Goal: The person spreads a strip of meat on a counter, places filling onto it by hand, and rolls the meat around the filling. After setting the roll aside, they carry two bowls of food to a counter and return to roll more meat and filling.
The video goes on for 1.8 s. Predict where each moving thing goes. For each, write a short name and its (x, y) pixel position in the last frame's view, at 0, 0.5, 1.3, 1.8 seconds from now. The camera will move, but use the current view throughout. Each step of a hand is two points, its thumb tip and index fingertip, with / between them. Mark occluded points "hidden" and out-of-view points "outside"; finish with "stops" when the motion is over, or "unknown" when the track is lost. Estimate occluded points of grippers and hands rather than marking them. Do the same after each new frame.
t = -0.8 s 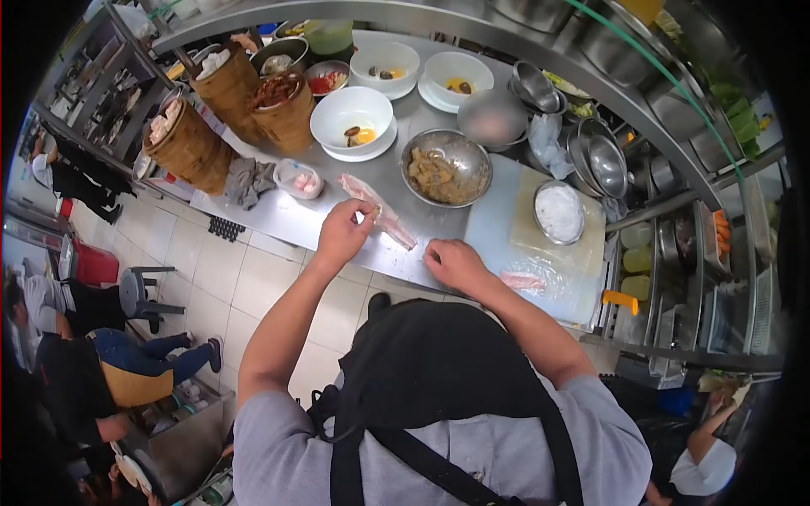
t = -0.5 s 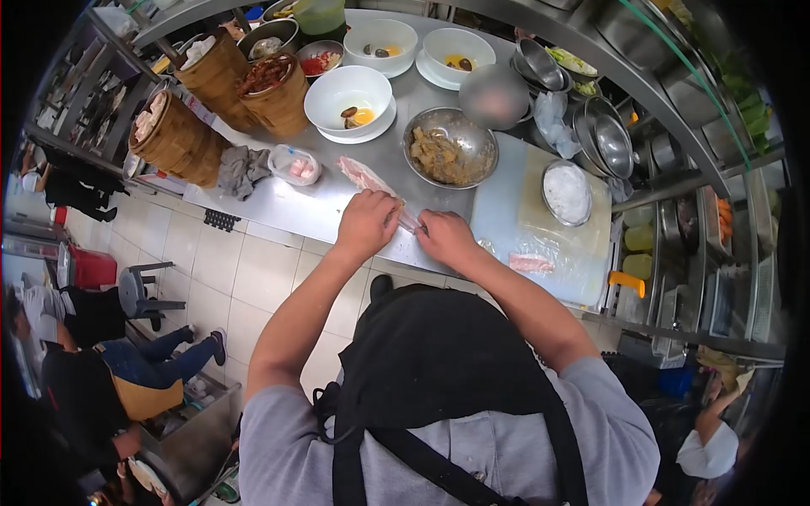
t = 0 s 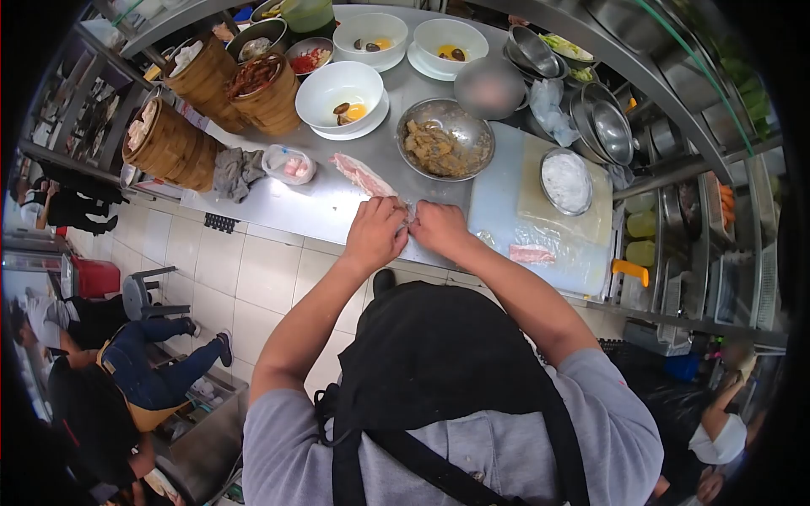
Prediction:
left hand: (405, 232)/(406, 214) (408, 218)/(407, 208) (369, 189)/(366, 182) (397, 209)/(391, 202)
right hand: (415, 225)/(422, 218) (411, 206)/(414, 214) (399, 199)/(392, 194) (419, 201)/(410, 189)

